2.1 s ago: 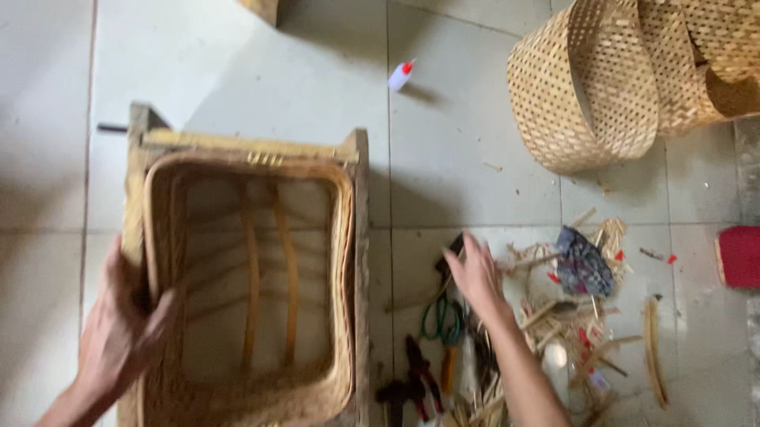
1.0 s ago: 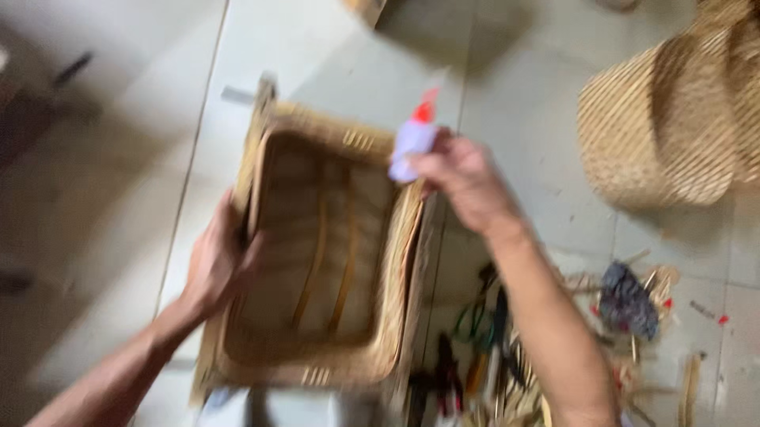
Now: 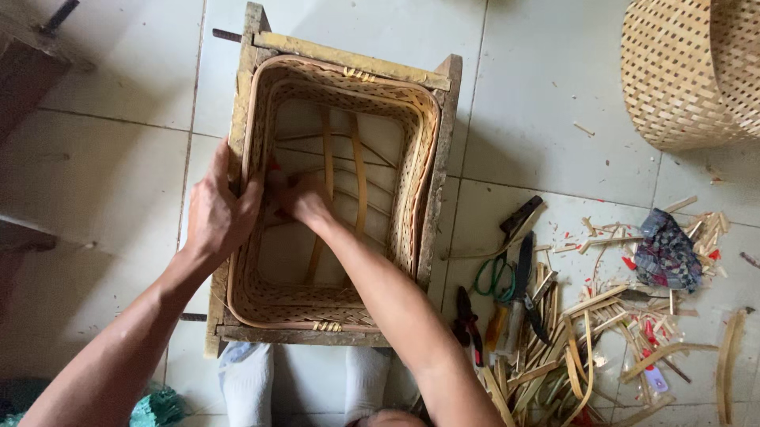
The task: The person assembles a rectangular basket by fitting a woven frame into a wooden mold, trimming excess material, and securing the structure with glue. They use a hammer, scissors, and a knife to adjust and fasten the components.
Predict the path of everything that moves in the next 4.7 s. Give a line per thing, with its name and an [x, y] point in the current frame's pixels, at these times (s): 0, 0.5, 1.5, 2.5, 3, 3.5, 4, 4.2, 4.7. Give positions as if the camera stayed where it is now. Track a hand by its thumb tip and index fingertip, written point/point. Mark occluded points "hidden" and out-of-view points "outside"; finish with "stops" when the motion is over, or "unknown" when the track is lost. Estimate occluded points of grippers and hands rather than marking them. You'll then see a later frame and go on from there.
small glue bottle with red nozzle: [277, 177] [278, 199] [269, 251] [340, 271] [327, 274] [348, 280] [355, 272] [344, 221] [336, 179]
wooden mold with rectangular woven basket: [335, 196] [336, 196] [335, 195] [333, 184] [335, 177] [336, 186] [329, 188] [327, 171] [316, 157]
left hand: [249, 183]/[225, 133] [246, 182]/[224, 139] [247, 185]/[222, 138] [251, 211]/[223, 164] [256, 208]/[221, 162] [253, 217]/[218, 168] [242, 207]/[221, 155] [228, 157]/[237, 117] [293, 130]/[324, 66]
right hand: [271, 177]/[269, 196] [276, 204]/[279, 197] [261, 261]/[283, 266] [366, 280]/[359, 275] [358, 268]/[349, 275] [383, 273]/[373, 281] [379, 267]/[370, 267] [374, 235]/[358, 228] [341, 188]/[341, 169]

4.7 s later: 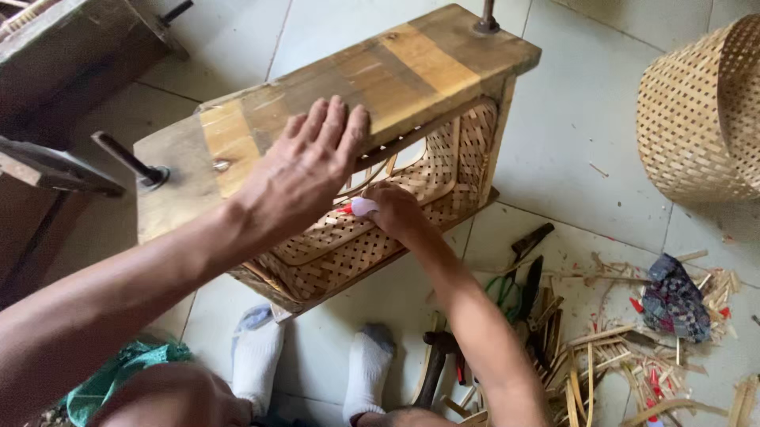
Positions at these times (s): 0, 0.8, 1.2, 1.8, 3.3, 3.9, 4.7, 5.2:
small glue bottle with red nozzle: [362, 208] hidden hidden [394, 187] [440, 163] [438, 138] [636, 133] [615, 73]
wooden mold with rectangular woven basket: [344, 172] [347, 163] [344, 166] [341, 170] [341, 183] [341, 181] [332, 199] [344, 208]
left hand: [330, 150]/[359, 106] [347, 162]/[369, 108] [371, 184]/[369, 106] [334, 151]/[371, 107] [328, 148]/[358, 102] [322, 144]/[361, 99] [279, 170]/[276, 152] [288, 205]/[264, 169]
right hand: [365, 215]/[367, 199] [351, 198]/[352, 189] [361, 207]/[357, 197] [400, 195]/[402, 183] [429, 166]/[448, 165] [428, 136]/[454, 127] [648, 155]/[628, 100] [616, 93]/[617, 56]

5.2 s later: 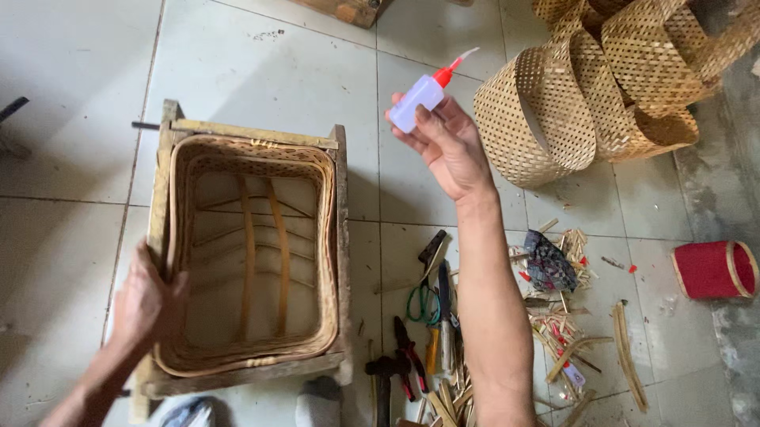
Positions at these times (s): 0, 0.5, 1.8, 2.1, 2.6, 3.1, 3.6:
small glue bottle with red nozzle: [417, 102] [391, 183] [372, 220] [372, 220] [372, 220] [372, 220] hidden
wooden mold with rectangular woven basket: [247, 255] [241, 257] [257, 250] [257, 248] [247, 251] [251, 248] [273, 235]
left hand: [183, 271]/[144, 242] [189, 234]/[114, 201] [160, 220]/[130, 182] [163, 225]/[145, 193] [190, 218]/[135, 200] [197, 225]/[151, 213] outside
right hand: [422, 114]/[416, 92] [385, 185]/[397, 176] [324, 223]/[334, 230] [323, 221]/[334, 228] [328, 248]/[358, 226] [381, 311]/[386, 286] [367, 252]/[352, 224]

